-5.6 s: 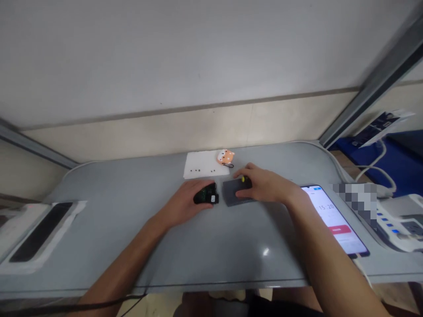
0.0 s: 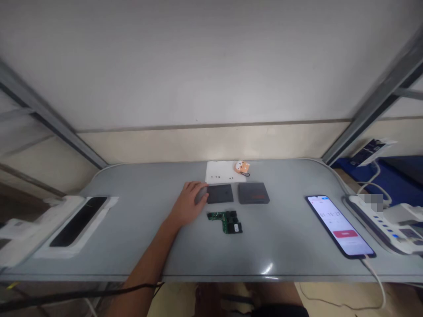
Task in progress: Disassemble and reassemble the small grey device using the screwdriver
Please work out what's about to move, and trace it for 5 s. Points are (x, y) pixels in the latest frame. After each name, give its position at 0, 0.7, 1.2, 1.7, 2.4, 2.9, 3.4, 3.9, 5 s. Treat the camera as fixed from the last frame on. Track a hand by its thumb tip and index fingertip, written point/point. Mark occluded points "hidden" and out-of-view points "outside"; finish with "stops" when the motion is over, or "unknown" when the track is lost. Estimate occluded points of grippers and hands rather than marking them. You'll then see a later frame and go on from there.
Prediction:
black and yellow screwdriver: hidden (257, 178) (255, 179) (256, 180) (257, 179) (257, 177) (257, 178) (256, 179) (262, 194)
left hand: (206, 194)/(209, 186) (206, 195)/(210, 187) (207, 194)/(209, 186) (205, 195)/(208, 188) (206, 195)/(207, 185) (222, 214)/(225, 210) (213, 203)/(219, 199) (206, 197)/(212, 195) (200, 190)/(205, 187)

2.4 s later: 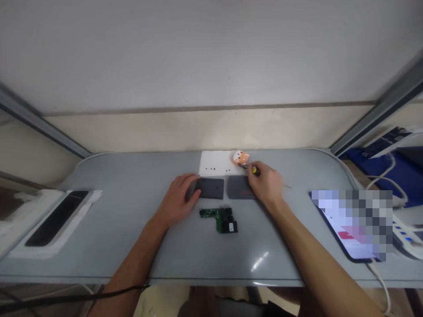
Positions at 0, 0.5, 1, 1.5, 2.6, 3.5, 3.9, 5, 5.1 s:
black and yellow screwdriver: (256, 172) (256, 170) (256, 171) (255, 173) (261, 192) (234, 196) (229, 189) (268, 165) (264, 162)
green circuit board: (222, 218) (223, 217) (223, 213) (224, 214) (224, 214) (219, 193) (217, 186) (217, 191) (218, 192)
grey device cover with red lettering: (241, 188) (241, 188) (241, 188) (241, 188) (247, 190) stops
left hand: (198, 190)/(200, 179) (216, 211)/(220, 206) (207, 199)/(213, 194) (198, 192)/(205, 190) (192, 185)/(198, 180) (192, 187)/(198, 179) (195, 190)/(200, 181) (208, 195)/(211, 179) (217, 202)/(223, 184)
right hand: (250, 166)/(249, 168) (251, 166)/(249, 167) (250, 166)/(248, 167) (248, 167)/(246, 168) (248, 187)/(244, 186) (229, 203)/(218, 192) (223, 194)/(217, 183) (257, 158)/(247, 158) (263, 148)/(255, 151)

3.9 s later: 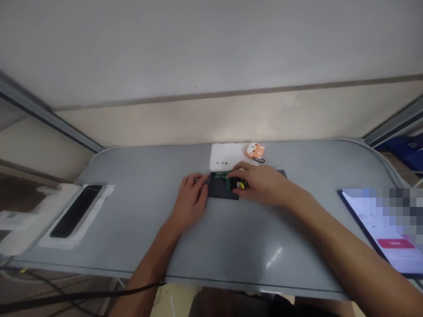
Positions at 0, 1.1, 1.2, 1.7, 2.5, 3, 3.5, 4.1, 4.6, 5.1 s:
black and yellow screwdriver: (243, 185) (294, 159) (287, 155) (270, 156) (273, 157) (257, 169) (255, 170) (256, 173) (254, 172) (251, 174)
tiny black screw: (239, 164) (239, 164) (239, 164) (239, 164) (237, 163) (223, 178) (223, 179) (224, 183) (223, 183) (221, 184)
left hand: (206, 185)/(210, 175) (220, 191)/(223, 174) (230, 198)/(236, 179) (231, 196)/(235, 176) (228, 191)/(229, 171) (220, 178)/(222, 177) (220, 179)/(221, 179) (220, 183)/(223, 183) (219, 184)/(222, 184) (217, 185)/(220, 185)
right hand: (236, 190)/(229, 178) (280, 151)/(268, 151) (288, 139)/(277, 142) (280, 137)/(264, 155) (285, 142)/(272, 155) (264, 151)/(256, 169) (262, 154)/(254, 171) (262, 155)/(256, 173) (267, 153)/(261, 167) (267, 156)/(259, 170)

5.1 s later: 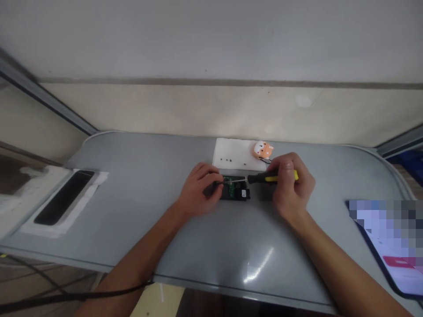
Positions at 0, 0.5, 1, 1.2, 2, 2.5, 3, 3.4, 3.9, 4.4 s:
black and yellow screwdriver: (262, 178) (262, 178) (263, 178) (269, 178) (273, 171) (271, 173) (261, 166) (260, 166) (249, 174) (259, 169)
left hand: (220, 184)/(224, 184) (219, 185)/(223, 185) (219, 186)/(224, 185) (226, 190)/(230, 189) (240, 197)/(243, 177) (241, 196)/(244, 182) (240, 194)/(239, 189) stops
right hand: (284, 161)/(270, 175) (284, 163)/(270, 176) (284, 161)/(271, 176) (273, 165)/(275, 170) (263, 161)/(272, 165) (258, 163)/(268, 167) (248, 159)/(255, 164) (250, 156)/(251, 161) (257, 157)/(242, 155) (274, 149)/(251, 149)

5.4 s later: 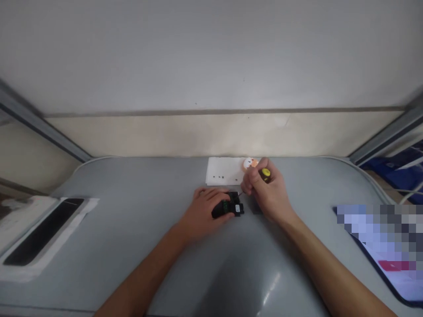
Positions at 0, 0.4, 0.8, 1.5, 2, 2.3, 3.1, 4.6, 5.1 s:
black and yellow screwdriver: (256, 181) (250, 180) (246, 170) (244, 173) (245, 174) (256, 180) (251, 174) (254, 178) (253, 182)
right hand: (249, 171)/(258, 176) (251, 168)/(246, 174) (250, 146)/(233, 153) (254, 156)/(244, 161) (253, 154)/(241, 160) (248, 157)/(259, 171) (266, 148)/(246, 158) (267, 151)/(247, 155) (256, 157)/(257, 173)

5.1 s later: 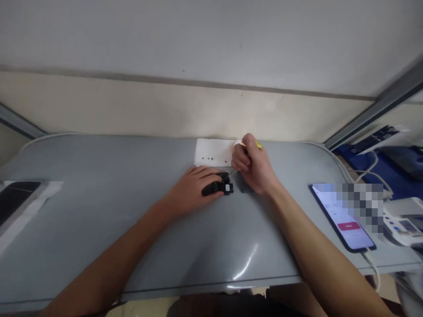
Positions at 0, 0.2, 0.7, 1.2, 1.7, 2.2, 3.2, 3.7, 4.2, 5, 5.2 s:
black and yellow screwdriver: (245, 159) (246, 154) (246, 157) (244, 157) (242, 155) (240, 154) (239, 153) (237, 153) (241, 155) (243, 155) (244, 155)
right hand: (250, 133)/(248, 152) (262, 126)/(240, 139) (248, 132)/(252, 148) (245, 134)/(251, 149) (254, 130)/(250, 146) (253, 130)/(247, 144) (253, 131)/(249, 139) (248, 132)/(237, 139) (237, 140)/(239, 148) (237, 142)/(242, 149) (238, 141)/(244, 149)

